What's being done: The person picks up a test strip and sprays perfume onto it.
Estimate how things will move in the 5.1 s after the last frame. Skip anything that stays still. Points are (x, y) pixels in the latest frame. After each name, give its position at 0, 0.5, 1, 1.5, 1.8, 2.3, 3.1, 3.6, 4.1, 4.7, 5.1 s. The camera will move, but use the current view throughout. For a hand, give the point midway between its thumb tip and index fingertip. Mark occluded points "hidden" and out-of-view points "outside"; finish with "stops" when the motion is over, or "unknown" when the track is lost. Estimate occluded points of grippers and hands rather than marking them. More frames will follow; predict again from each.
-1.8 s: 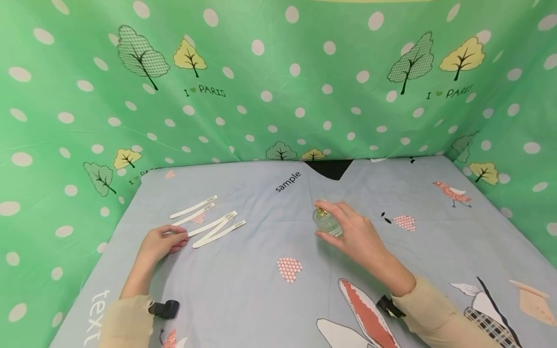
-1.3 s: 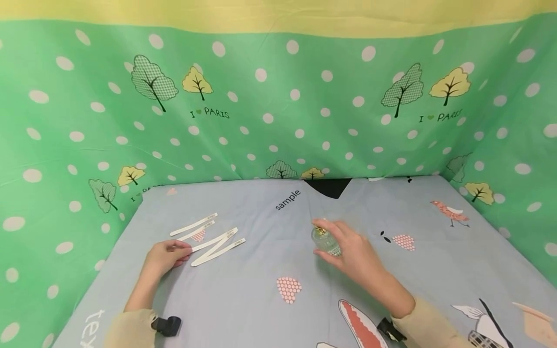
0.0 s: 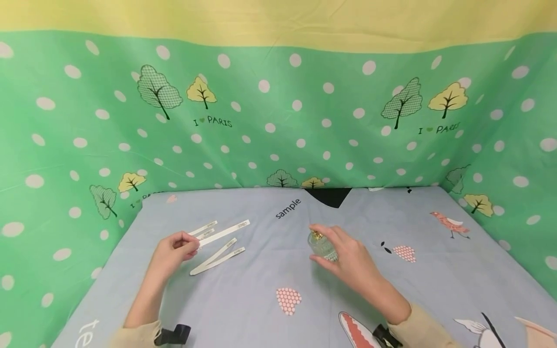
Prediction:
green glass perfume bottle: (322, 246) (319, 243) (313, 234) (312, 226) (309, 226) (314, 225) (323, 226) stops
white paper test strip: (221, 233) (235, 232) (252, 225) (269, 224) (266, 224) (261, 222) (212, 228) (199, 235) (192, 239) stops
left hand: (192, 246) (207, 242) (222, 235) (242, 230) (242, 231) (233, 229) (183, 238) (171, 245) (164, 249) (161, 255) (159, 253)
right hand: (309, 245) (306, 243) (299, 233) (299, 222) (297, 223) (301, 222) (312, 221) stops

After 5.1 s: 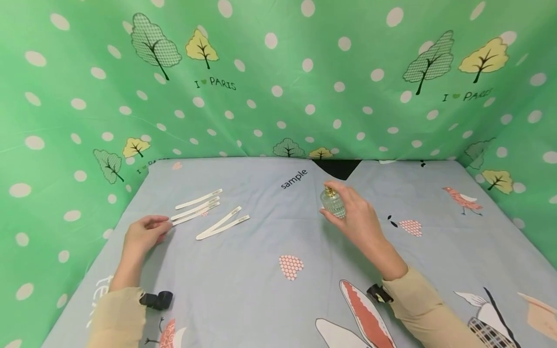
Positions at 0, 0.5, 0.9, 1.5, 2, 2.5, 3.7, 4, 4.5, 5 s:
green glass perfume bottle: (333, 202) (330, 202) (327, 203) (324, 204) (324, 205) (325, 204) (324, 205) stops
white paper test strip: (220, 222) (220, 222) (220, 222) (221, 221) (221, 225) (222, 210) (274, 194) (281, 196) (288, 198) (289, 198)
left hand: (164, 223) (175, 220) (189, 220) (203, 232) (203, 233) (202, 219) (254, 204) (262, 205) (267, 206) (269, 207)
right hand: (322, 197) (319, 198) (316, 199) (312, 201) (313, 202) (313, 201) (311, 201) stops

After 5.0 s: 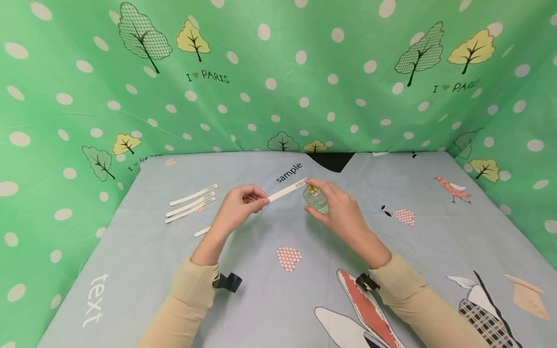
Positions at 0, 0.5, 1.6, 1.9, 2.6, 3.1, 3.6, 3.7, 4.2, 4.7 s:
white paper test strip: (285, 191) (286, 193) (218, 200) (198, 209) (198, 214) stops
white paper test strip: (202, 232) (202, 232) (202, 232) (202, 232) (202, 232) (202, 232) (231, 220) (232, 218) (255, 206) (283, 199)
left hand: (265, 201) (264, 201) (194, 210) (178, 216) (164, 224) (189, 228) (200, 234) (202, 231) (224, 216) (247, 208)

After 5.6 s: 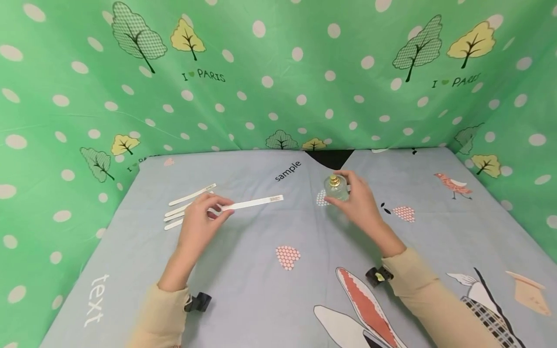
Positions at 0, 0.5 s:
green glass perfume bottle: (337, 188) (350, 186)
white paper test strip: (252, 203) (209, 213)
left hand: (228, 208) (187, 219)
right hand: (329, 185) (342, 184)

